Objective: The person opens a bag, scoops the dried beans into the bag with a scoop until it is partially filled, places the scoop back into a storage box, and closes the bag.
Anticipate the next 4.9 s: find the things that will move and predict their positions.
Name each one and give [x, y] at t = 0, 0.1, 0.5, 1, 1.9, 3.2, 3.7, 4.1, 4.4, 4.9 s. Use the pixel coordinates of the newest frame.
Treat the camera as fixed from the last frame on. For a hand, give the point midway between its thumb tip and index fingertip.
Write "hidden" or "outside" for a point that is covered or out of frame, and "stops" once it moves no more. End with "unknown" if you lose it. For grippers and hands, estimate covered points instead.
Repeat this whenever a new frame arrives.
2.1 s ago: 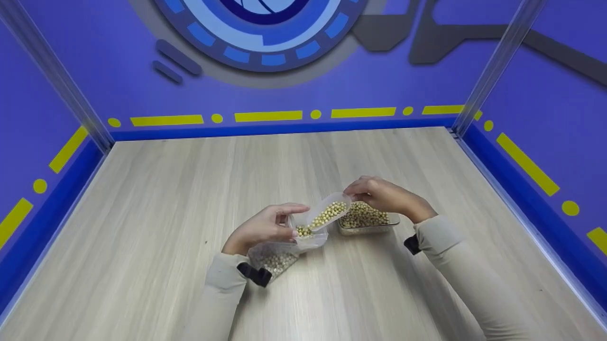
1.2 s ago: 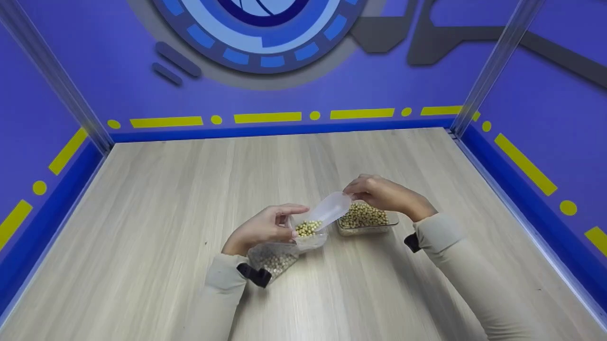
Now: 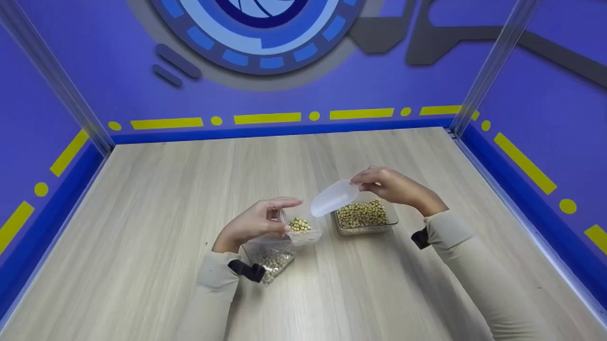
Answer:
translucent plastic scoop: [337, 196] [341, 193] [356, 190] [378, 191] [394, 201] [382, 212] [374, 211] [367, 209] stops
left hand: [299, 220] [297, 219] [286, 216] [287, 218] [298, 224] stops
right hand: [359, 191] [363, 188] [379, 186] [398, 184] [412, 197] [401, 213] [393, 208] [386, 207] stops

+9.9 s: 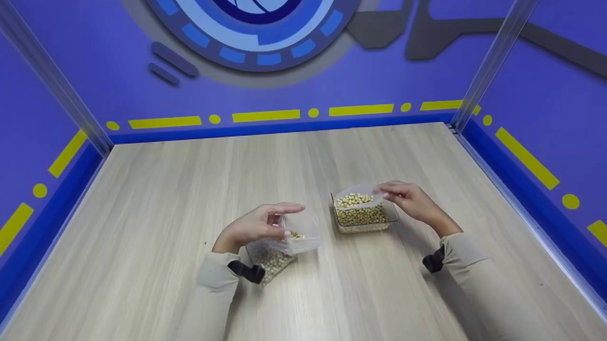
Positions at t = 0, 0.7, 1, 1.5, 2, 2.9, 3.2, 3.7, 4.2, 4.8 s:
translucent plastic scoop: [359, 197] [337, 202] [332, 206] [326, 208] [324, 209] [321, 210] [320, 209] [322, 207] [329, 202] [355, 190]
right hand: [382, 195] [360, 198] [355, 200] [347, 201] [347, 200] [344, 198] [344, 198] [346, 198] [352, 195] [376, 185]

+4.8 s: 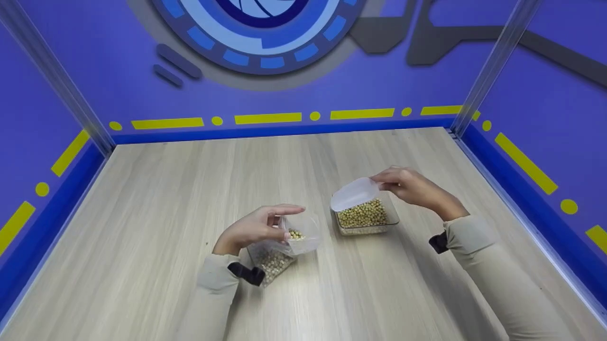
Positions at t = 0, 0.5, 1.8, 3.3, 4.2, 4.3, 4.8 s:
translucent plastic scoop: [357, 192] [378, 191] [386, 202] [371, 201] [367, 204] stops
right hand: [378, 188] [399, 187] [406, 201] [388, 202] [382, 206] stops

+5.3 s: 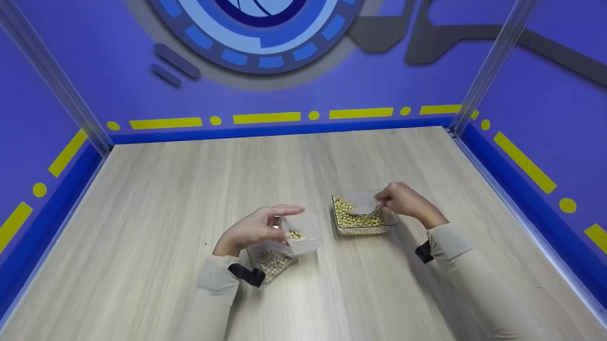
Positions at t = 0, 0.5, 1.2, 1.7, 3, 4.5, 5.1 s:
translucent plastic scoop: [361, 203] [360, 204] [358, 208] [360, 208] [361, 209] [344, 203] [332, 210]
right hand: [380, 203] [379, 205] [377, 206] [380, 206] [385, 206] [367, 201] [355, 206]

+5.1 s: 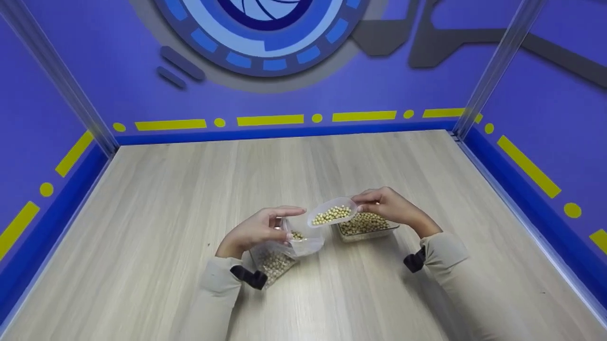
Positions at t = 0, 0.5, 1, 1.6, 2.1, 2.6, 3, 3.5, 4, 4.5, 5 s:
translucent plastic scoop: [334, 212] [332, 211] [332, 211] [331, 211] [330, 212] [329, 211] [331, 210] [352, 200] [380, 197] [389, 204] [388, 213]
left hand: [302, 229] [302, 228] [302, 228] [302, 229] [302, 229] [302, 229] [302, 229] [301, 228] [299, 225] [289, 216] [294, 220]
right hand: [357, 208] [356, 208] [355, 207] [355, 206] [354, 206] [354, 206] [355, 205] [375, 196] [402, 192] [407, 199] [405, 208]

